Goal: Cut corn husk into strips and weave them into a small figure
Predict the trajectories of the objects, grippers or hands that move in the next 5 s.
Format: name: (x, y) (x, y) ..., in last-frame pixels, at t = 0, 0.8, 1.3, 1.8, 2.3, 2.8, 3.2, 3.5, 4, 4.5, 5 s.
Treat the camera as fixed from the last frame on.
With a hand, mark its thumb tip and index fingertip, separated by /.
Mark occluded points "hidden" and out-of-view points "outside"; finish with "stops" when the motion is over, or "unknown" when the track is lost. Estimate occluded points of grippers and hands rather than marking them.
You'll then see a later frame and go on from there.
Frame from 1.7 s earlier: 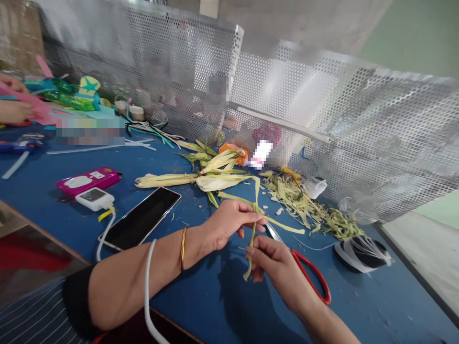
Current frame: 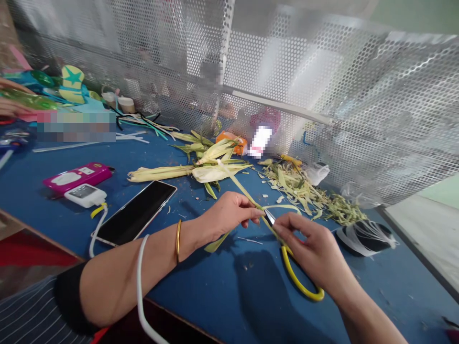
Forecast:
woven corn husk strips: (262, 211) (272, 244) (268, 233) (268, 231) (268, 229) (264, 217) (264, 214) (263, 215) (263, 220) (262, 210) (263, 220)
left hand: (271, 217)/(262, 223) (282, 260)/(284, 273) (280, 231)/(278, 242) (280, 219)/(277, 240) (278, 230)/(277, 241) (272, 214)/(272, 225) (271, 224)/(274, 221) (273, 226)/(274, 224) (272, 226)/(274, 223) (272, 217)/(272, 215) (264, 225)/(266, 226)
right hand: (279, 224)/(279, 234) (265, 225)/(273, 235) (288, 211)/(286, 221) (274, 215)/(274, 226) (276, 214)/(276, 226) (278, 214)/(279, 225) (259, 235)/(253, 233) (262, 241)/(254, 246) (260, 244)/(249, 248) (269, 222)/(271, 223) (280, 224)/(286, 243)

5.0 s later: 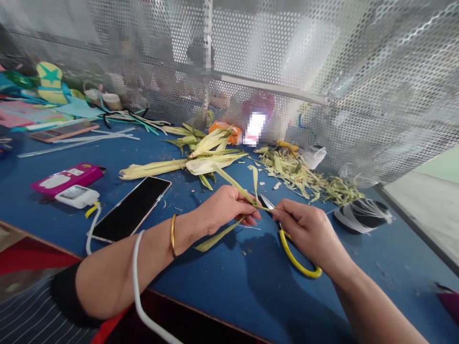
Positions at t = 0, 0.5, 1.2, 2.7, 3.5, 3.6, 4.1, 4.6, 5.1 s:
woven corn husk strips: (257, 206) (257, 205) (257, 202) (259, 220) (254, 207) (253, 211) (255, 203) (254, 204) (254, 208)
left hand: (259, 211)/(261, 212) (267, 209)/(261, 212) (266, 198)/(265, 207) (265, 223)/(264, 229) (259, 206)/(258, 208) (256, 207)/(257, 208) (260, 208)/(261, 209) (261, 209)/(263, 208) (259, 206)/(260, 210)
right hand: (274, 209)/(281, 227) (268, 212)/(276, 228) (269, 212)/(277, 229) (263, 208)/(267, 219) (250, 217)/(256, 233) (249, 219)/(256, 237) (252, 223)/(241, 217) (254, 222)/(249, 214) (256, 217)/(257, 222)

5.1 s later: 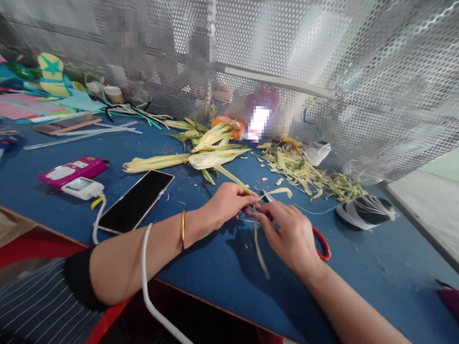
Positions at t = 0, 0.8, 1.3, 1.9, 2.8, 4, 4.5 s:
woven corn husk strips: (256, 203) (251, 210) (248, 204) (256, 203) (253, 191) (263, 204) (257, 194)
left hand: (261, 201)/(262, 205) (263, 201)/(263, 214) (256, 192)/(261, 202) (266, 194)/(264, 205) (258, 188)/(253, 191) (273, 216)/(269, 214) (261, 198)/(262, 202)
right hand: (258, 211)/(259, 216) (252, 234)/(247, 235) (242, 231)/(234, 224) (265, 197)/(265, 205) (268, 205)/(259, 198) (269, 202)/(271, 212) (266, 206)/(266, 205)

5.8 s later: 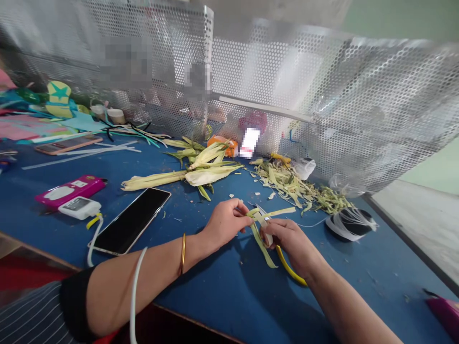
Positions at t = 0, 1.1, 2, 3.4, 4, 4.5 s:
woven corn husk strips: (255, 217) (257, 224) (267, 239) (253, 218) (252, 219) (253, 214)
left hand: (254, 220)/(248, 217) (257, 229)/(255, 230) (268, 247)/(265, 251) (262, 221)/(257, 225) (268, 219)/(257, 226) (262, 206)/(259, 218)
right hand: (265, 232)/(268, 243) (260, 218)/(260, 219) (281, 205)/(279, 214) (251, 239)/(244, 236) (241, 262)/(238, 269) (245, 254)/(239, 257)

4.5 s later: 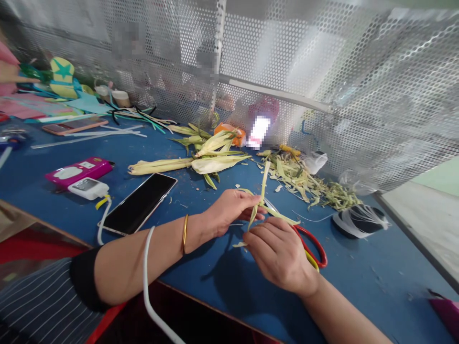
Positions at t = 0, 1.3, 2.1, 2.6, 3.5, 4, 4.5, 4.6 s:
woven corn husk strips: (260, 204) (260, 206) (264, 223) (269, 225) (261, 206) stops
left hand: (270, 197)/(265, 208) (265, 209)/(262, 209) (271, 223)/(266, 229) (276, 235)/(270, 243) (264, 205)/(263, 212) (264, 209)/(266, 208) (270, 211)/(266, 209) (271, 211)/(265, 210)
right hand: (250, 243)/(244, 245) (274, 219)/(278, 239) (278, 204)/(282, 223) (265, 212)/(269, 224) (268, 217)/(273, 231) (264, 222)/(251, 216) (261, 230)/(250, 233) (260, 231)/(249, 235)

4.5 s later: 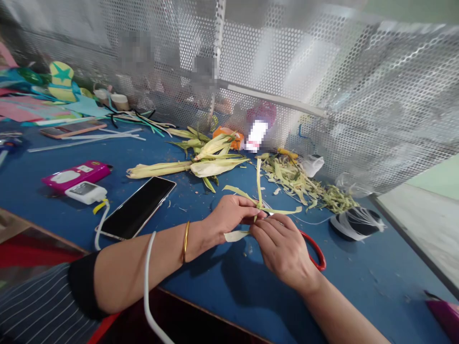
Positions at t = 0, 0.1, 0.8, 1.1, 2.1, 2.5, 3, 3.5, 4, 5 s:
woven corn husk strips: (260, 208) (259, 209) (256, 202) (256, 206) (253, 199) (260, 214) (256, 207) (264, 221) (262, 205) (260, 208)
left hand: (270, 214)/(265, 213) (270, 215)/(265, 213) (260, 205)/(262, 205) (266, 210)/(261, 212) (258, 200)/(255, 205) (266, 214)/(262, 221) (262, 204)/(257, 209) (271, 220)/(264, 229) (268, 200)/(267, 207) (267, 204)/(268, 212)
right hand: (261, 234)/(249, 237) (260, 234)/(249, 239) (266, 214)/(265, 207) (264, 217)/(263, 229) (264, 200)/(263, 210) (269, 197)/(265, 206) (263, 214)/(263, 224) (269, 205)/(270, 216) (277, 204)/(273, 206) (263, 215)/(260, 213)

